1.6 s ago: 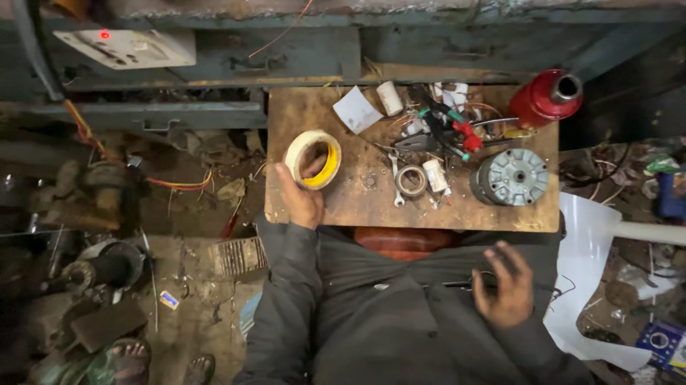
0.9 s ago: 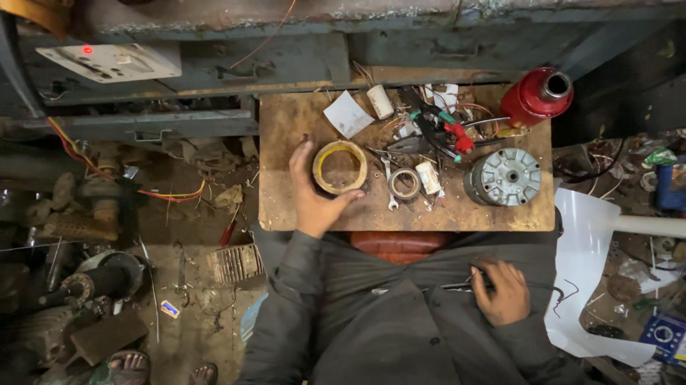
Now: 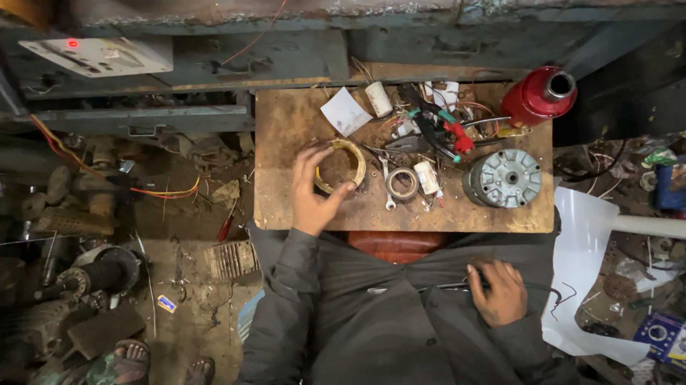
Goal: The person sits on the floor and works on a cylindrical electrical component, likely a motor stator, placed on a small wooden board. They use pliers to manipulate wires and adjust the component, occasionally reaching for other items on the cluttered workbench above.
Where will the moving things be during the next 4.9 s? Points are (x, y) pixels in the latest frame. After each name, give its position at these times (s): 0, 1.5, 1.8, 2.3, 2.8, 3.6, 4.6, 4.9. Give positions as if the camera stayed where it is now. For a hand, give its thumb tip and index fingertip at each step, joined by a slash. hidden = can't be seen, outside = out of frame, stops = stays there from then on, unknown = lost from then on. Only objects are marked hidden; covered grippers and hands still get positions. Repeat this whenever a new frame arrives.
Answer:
yellow masking tape roll: (338, 167) (303, 155) stops
small dark tape roll: (402, 184) (402, 184) (364, 179) (352, 183) (346, 175) stops
white capacitor with wires: (427, 178) (427, 178) (427, 169) (450, 183) (360, 213) (332, 217) (317, 190) (318, 189)
small silver wrench: (387, 183) (387, 183) (387, 183) (387, 183) (387, 183) (387, 183) (409, 170) hidden
grey metal motor housing: (504, 179) (504, 179) (504, 179) (504, 179) (504, 179) (504, 179) (504, 179) (520, 177)
left hand: (351, 184)/(329, 151) (349, 171)/(330, 158) (379, 190)/(367, 162) (355, 183)/(358, 162) (365, 212)/(363, 177) (341, 191)/(336, 180) (323, 164)/(311, 157) (326, 164)/(314, 158)
right hand: (471, 269)/(475, 265) (415, 190)/(426, 176) (424, 177)/(437, 163) (445, 193)/(464, 187) (370, 248)/(359, 235) (425, 159)/(410, 134) (419, 194)/(418, 172) (429, 178)/(431, 170)

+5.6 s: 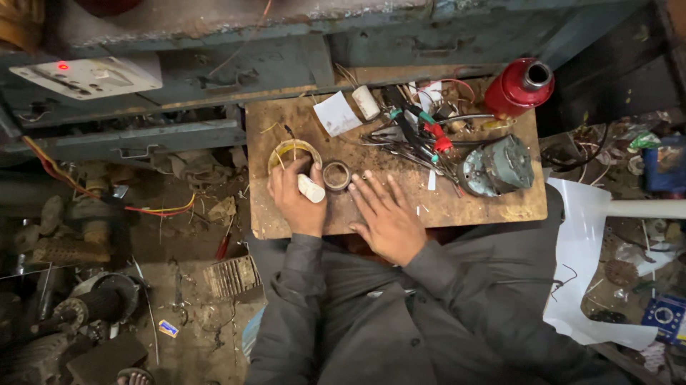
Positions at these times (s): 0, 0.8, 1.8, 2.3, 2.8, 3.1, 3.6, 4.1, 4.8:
white capacitor with wires: (311, 189) (350, 206) (354, 175) (362, 193) stops
left hand: (316, 167)/(306, 160) (358, 186)/(352, 167) (349, 183)/(343, 143) (339, 142)/(331, 90) outside outside outside outside outside
right hand: (352, 224)/(353, 185) (371, 218)/(387, 171) (372, 215)/(388, 173) (374, 212)/(391, 170) (374, 215)/(392, 172) (371, 222)/(390, 178) stops

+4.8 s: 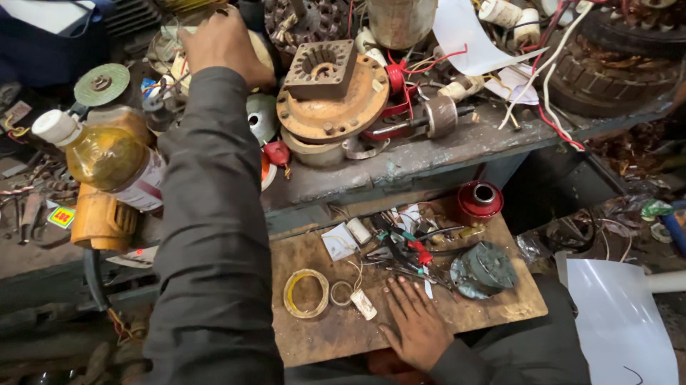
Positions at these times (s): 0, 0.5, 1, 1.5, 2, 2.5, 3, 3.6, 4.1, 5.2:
small silver wrench: hidden hidden hidden hidden hidden hidden (430, 272) (433, 308) (436, 345) (442, 335)
cream motor with grey band: (255, 53) (296, 134) (344, 230) (402, 346) (429, 339) (399, 317) (396, 308) (396, 308) (404, 313) (411, 305)
right hand: (384, 327)/(389, 288) (386, 327)/(390, 288) (394, 340)/(399, 302) (443, 375)/(434, 356) (478, 378)/(469, 366) (476, 380)/(468, 366) (434, 285)/(427, 268) (428, 277)/(436, 275) (460, 353)/(457, 345) (462, 333)/(458, 325)

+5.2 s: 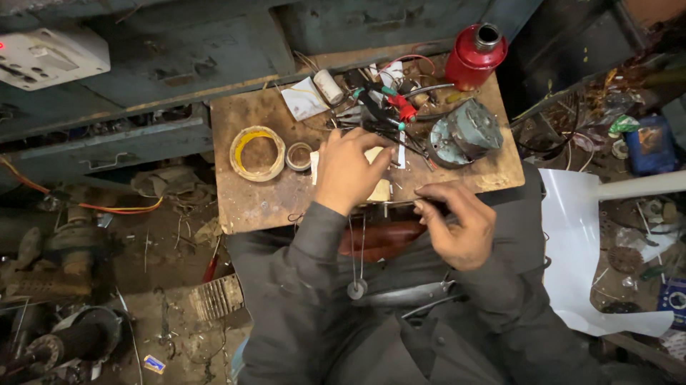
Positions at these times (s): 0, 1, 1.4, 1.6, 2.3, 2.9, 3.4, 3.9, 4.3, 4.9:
small silver wrench: (402, 203) (391, 203) (391, 203) (389, 204) (410, 210) (390, 202) (393, 206) (391, 207) (414, 219) (414, 197)
cream motor with grey band: (371, 175) (373, 177) (373, 176) (373, 177) (384, 178) (378, 175) (383, 179) (384, 180) (380, 179) (378, 178)
left hand: (390, 152)/(386, 148) (392, 153)/(386, 148) (393, 153)/(387, 149) (394, 151)/(385, 148) (402, 152)/(390, 145) (408, 153)/(383, 148) (407, 150)/(385, 152) stops
right hand: (425, 201)/(423, 192) (397, 210)/(400, 206) (404, 209)/(400, 197) (404, 209)/(399, 197) (444, 226)/(423, 208) (417, 204)/(413, 195) (409, 205)/(410, 198) (424, 204)/(412, 195) (436, 221)/(433, 215) (442, 198)/(436, 190)

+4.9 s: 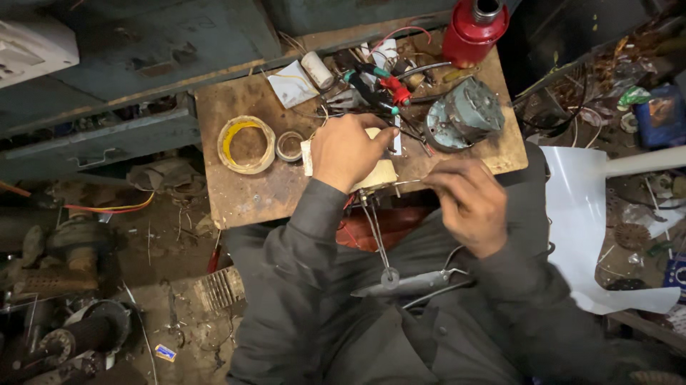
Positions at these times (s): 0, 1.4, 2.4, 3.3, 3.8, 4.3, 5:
small silver wrench: (407, 183) (401, 155) stops
cream motor with grey band: (370, 164) (369, 159) (365, 160) (364, 169) (365, 165) (359, 164) (350, 169)
left hand: (394, 132)/(384, 129) (372, 118)/(360, 120) (365, 119)/(357, 122) (361, 125)/(353, 125) (363, 122)/(355, 122) (355, 122)/(347, 122) (344, 136)/(325, 110)
right hand: (436, 183)/(429, 175) (427, 198)/(416, 191) (431, 170)/(428, 160) (442, 170)/(434, 162) (429, 181)/(423, 170) (400, 184)/(400, 170) (396, 183)/(380, 160)

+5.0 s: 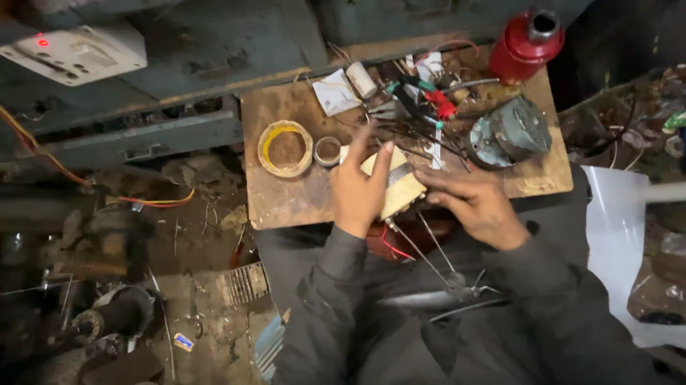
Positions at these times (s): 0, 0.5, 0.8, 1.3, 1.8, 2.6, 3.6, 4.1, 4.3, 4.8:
left hand: (389, 149)/(370, 123) (389, 150)/(381, 133) (390, 150)/(380, 133) (380, 147)/(377, 139) (361, 172)/(350, 153) (347, 175)/(347, 172) (348, 191)/(344, 185) (349, 196)/(343, 187) (348, 191)/(349, 194) (338, 187)/(343, 191)
right hand: (436, 198)/(422, 175) (512, 251)/(464, 195) (475, 239)/(463, 195) (420, 204)/(432, 193) (424, 180)/(431, 170) (423, 191)/(431, 183) (420, 203)/(426, 189) (423, 205)/(428, 191) stops

